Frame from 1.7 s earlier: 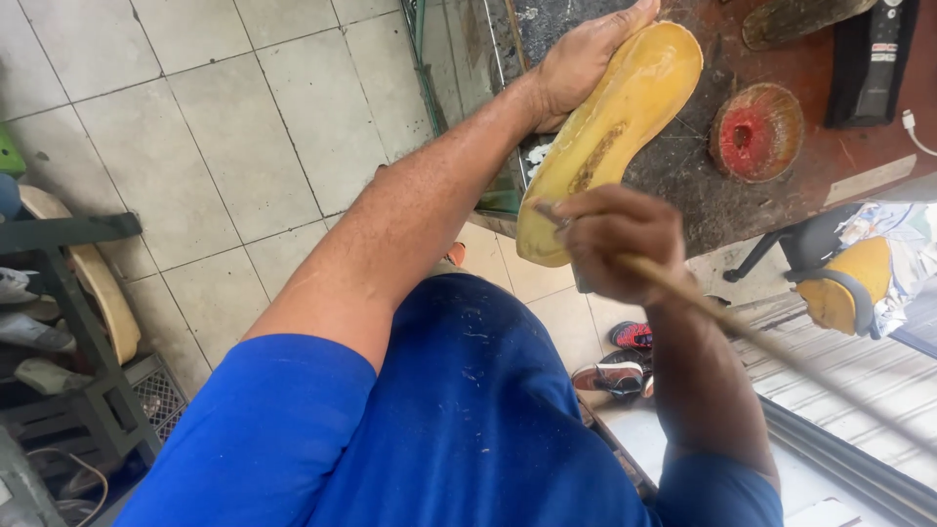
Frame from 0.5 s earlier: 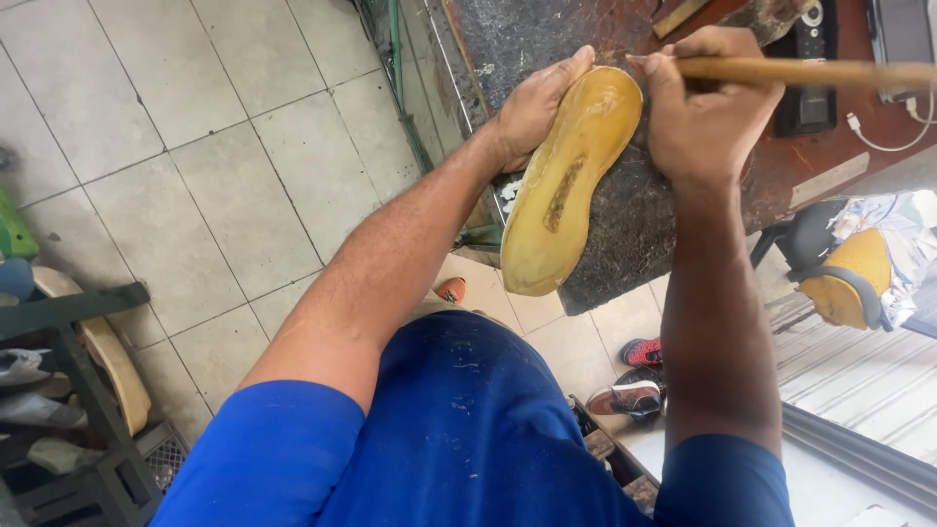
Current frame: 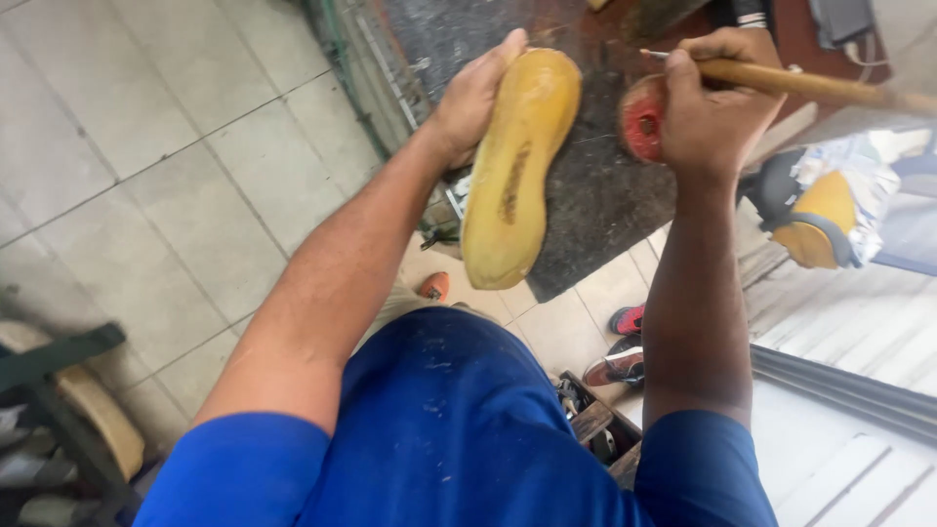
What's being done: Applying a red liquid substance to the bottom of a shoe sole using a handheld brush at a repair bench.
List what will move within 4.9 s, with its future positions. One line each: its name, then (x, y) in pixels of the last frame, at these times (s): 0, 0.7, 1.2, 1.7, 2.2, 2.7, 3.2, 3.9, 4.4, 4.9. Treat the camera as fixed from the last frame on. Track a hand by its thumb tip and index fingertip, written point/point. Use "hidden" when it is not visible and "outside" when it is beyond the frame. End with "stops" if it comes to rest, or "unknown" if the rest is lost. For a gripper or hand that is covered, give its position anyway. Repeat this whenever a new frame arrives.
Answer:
white shoe with yellow sole: (515, 165) (515, 172) (513, 159) (525, 158) (525, 162) (449, 216) (448, 274) stops
long wooden paintbrush: (798, 83) (810, 98) (815, 132) (675, 271) (684, 304) (683, 277) (649, 309) (670, 383) (689, 352) (609, 425)
left hand: (517, 43)/(543, 72) (513, 40)/(540, 89) (495, 30)/(533, 76) (503, 53)/(527, 86) (499, 50)/(520, 85) (316, 208)/(344, 185) (403, 345)/(370, 259) (405, 337)/(386, 259) (401, 330)/(389, 256) (401, 328)/(388, 260)
right hand: (680, 61)/(691, 64) (680, 117)/(695, 116) (712, 118)/(727, 121) (541, 235)/(547, 239) (532, 308)/(542, 316) (578, 251)/(598, 250) (552, 259)/(568, 270) (556, 288)/(567, 301) (581, 266)/(585, 279) (513, 294)/(516, 310)

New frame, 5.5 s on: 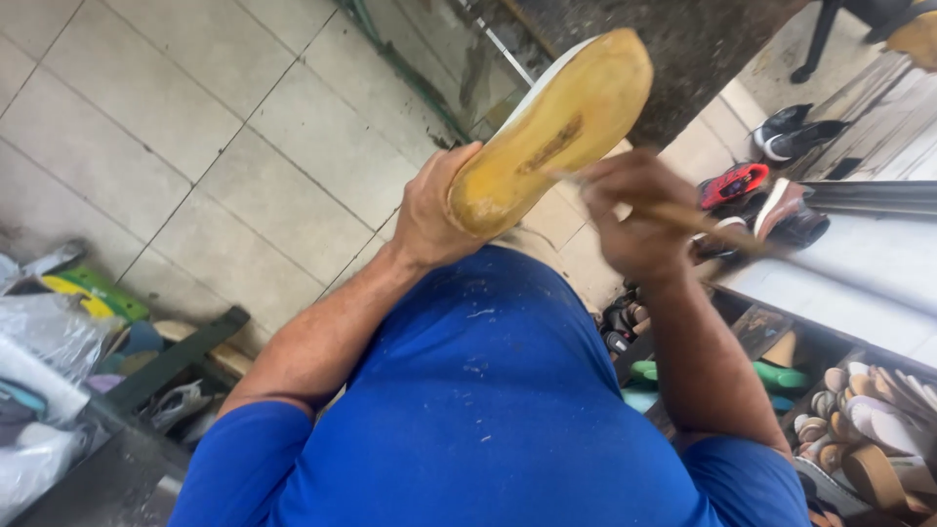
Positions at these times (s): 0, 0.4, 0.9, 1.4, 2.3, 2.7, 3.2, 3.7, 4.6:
white shoe with yellow sole: (552, 135) (554, 136) (552, 136) (531, 113) (524, 110) (525, 105) stops
long wooden paintbrush: (747, 243) (735, 262) outside outside outside outside outside outside outside
left hand: (509, 217)/(479, 146) (507, 222)/(479, 151) (510, 216)/(473, 145) (497, 204)/(459, 127) (486, 196)/(449, 124) (491, 187)/(452, 115) (492, 184)/(453, 114) (492, 186)/(452, 119) (497, 193)/(451, 119)
right hand: (584, 176)/(600, 189) (599, 176)/(604, 199) outside outside outside outside (668, 16)/(693, 18) (646, 12)/(668, 13) outside

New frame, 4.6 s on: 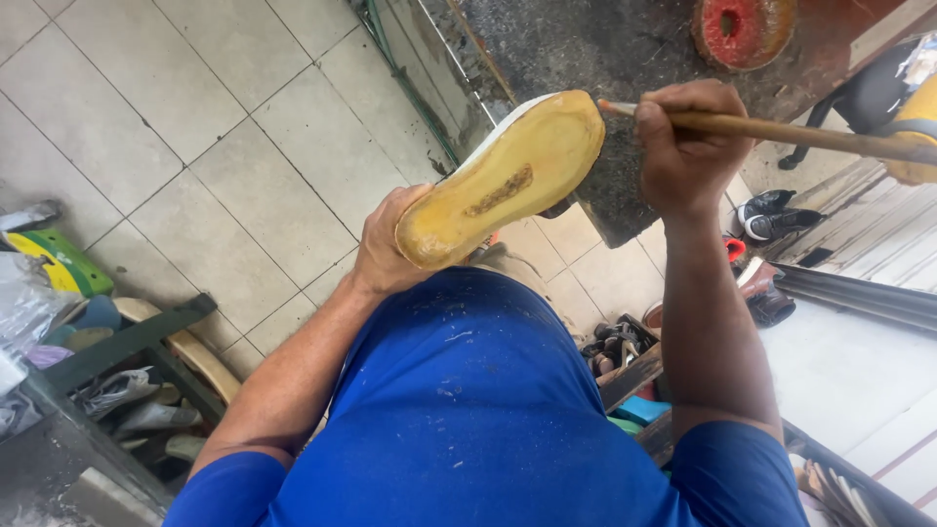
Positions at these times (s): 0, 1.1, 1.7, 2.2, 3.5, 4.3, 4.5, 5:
white shoe with yellow sole: (502, 180) (503, 180) (495, 183) (502, 184) (515, 202) (503, 203) (479, 187) (427, 205)
long wooden paintbrush: (776, 132) (796, 115) (734, 158) (742, 219) outside outside outside outside
left hand: (461, 258)/(427, 184) (456, 251)/(427, 188) (459, 251)/(430, 187) (459, 255)/(428, 190) (459, 318)/(454, 201) (475, 169)/(521, 201) (437, 173)/(501, 176) (382, 192)/(430, 173)
right hand: (647, 102)/(662, 112) (638, 84)/(657, 90) (583, 102)/(602, 116) (578, 192)/(600, 199) outside outside outside (744, 21)/(752, 25)

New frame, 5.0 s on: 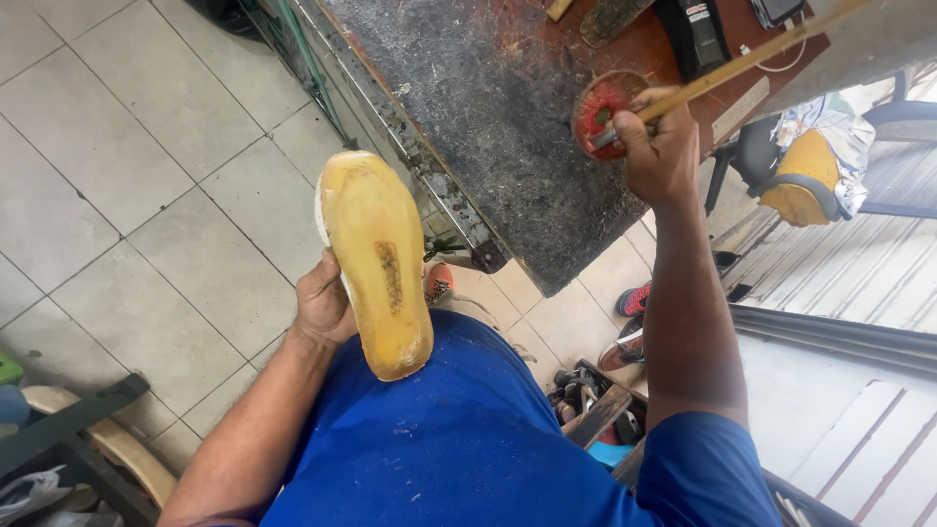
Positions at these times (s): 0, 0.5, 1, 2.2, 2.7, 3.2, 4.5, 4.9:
white shoe with yellow sole: (375, 263) (289, 318) (327, 325) (315, 309) (306, 310) (315, 304) (249, 310) (253, 322)
long wooden paintbrush: (732, 69) (649, 146) (539, 249) (510, 259) (487, 254) (486, 272) (494, 218) (470, 193)
left hand: (331, 254)/(377, 235) (269, 335)/(301, 246) (389, 359)/(322, 251) (377, 329)/(307, 247) (372, 337)/(299, 253) (366, 320)/(304, 247) (206, 249)/(272, 259) (225, 252)/(282, 274)
right hand: (627, 109)/(633, 111) (675, 81)/(652, 46) (433, 274)/(455, 255) (386, 276)/(393, 279) (374, 280)/(390, 269) (366, 310)/(385, 304) (328, 292)/(363, 294) (315, 253)/(351, 256)

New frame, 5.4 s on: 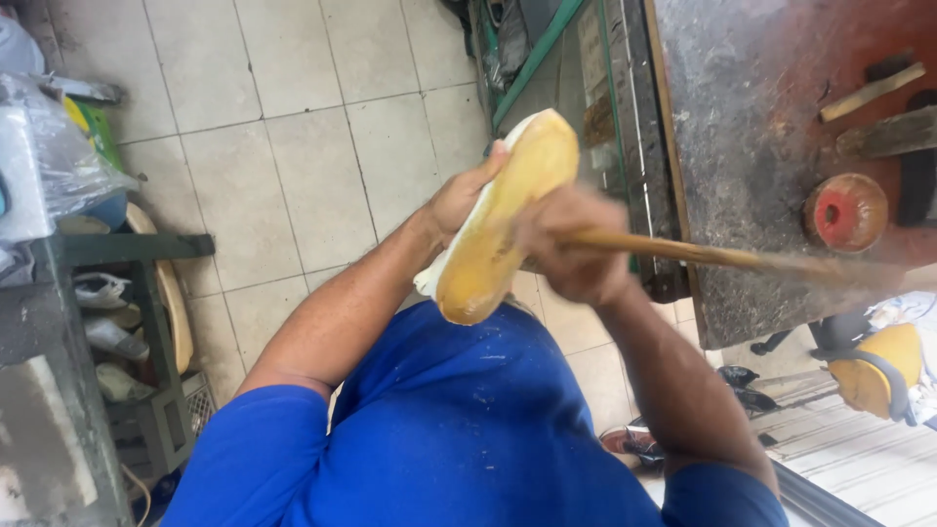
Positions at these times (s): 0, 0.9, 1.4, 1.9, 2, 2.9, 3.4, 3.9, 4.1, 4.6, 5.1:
white shoe with yellow sole: (502, 215) outside outside outside outside outside stops
long wooden paintbrush: (710, 255) (907, 202) outside outside outside (732, 78) (744, 85) stops
left hand: (505, 149)/(542, 186) outside outside outside outside outside outside outside outside (439, 117)/(453, 98) (428, 198)/(442, 179)
right hand: (533, 217)/(562, 242) (808, 125)/(831, 118) (854, 51)/(841, 43) outside outside (735, 116)/(756, 120) (846, 186)/(919, 194) (832, 177)/outside (825, 172)/(913, 177) (729, 146)/(740, 134) (738, 231)/(753, 209)

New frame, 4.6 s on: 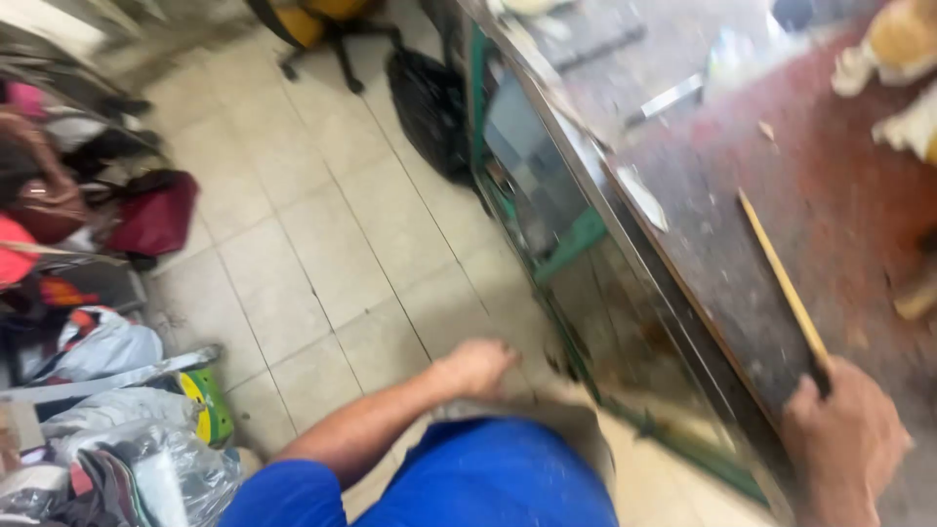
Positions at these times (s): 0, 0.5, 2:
left hand: (505, 395)/(511, 367) (518, 489)/(524, 455) (621, 512)/(599, 483)
right hand: (813, 391)/(818, 372) (870, 494)/(875, 464) outside

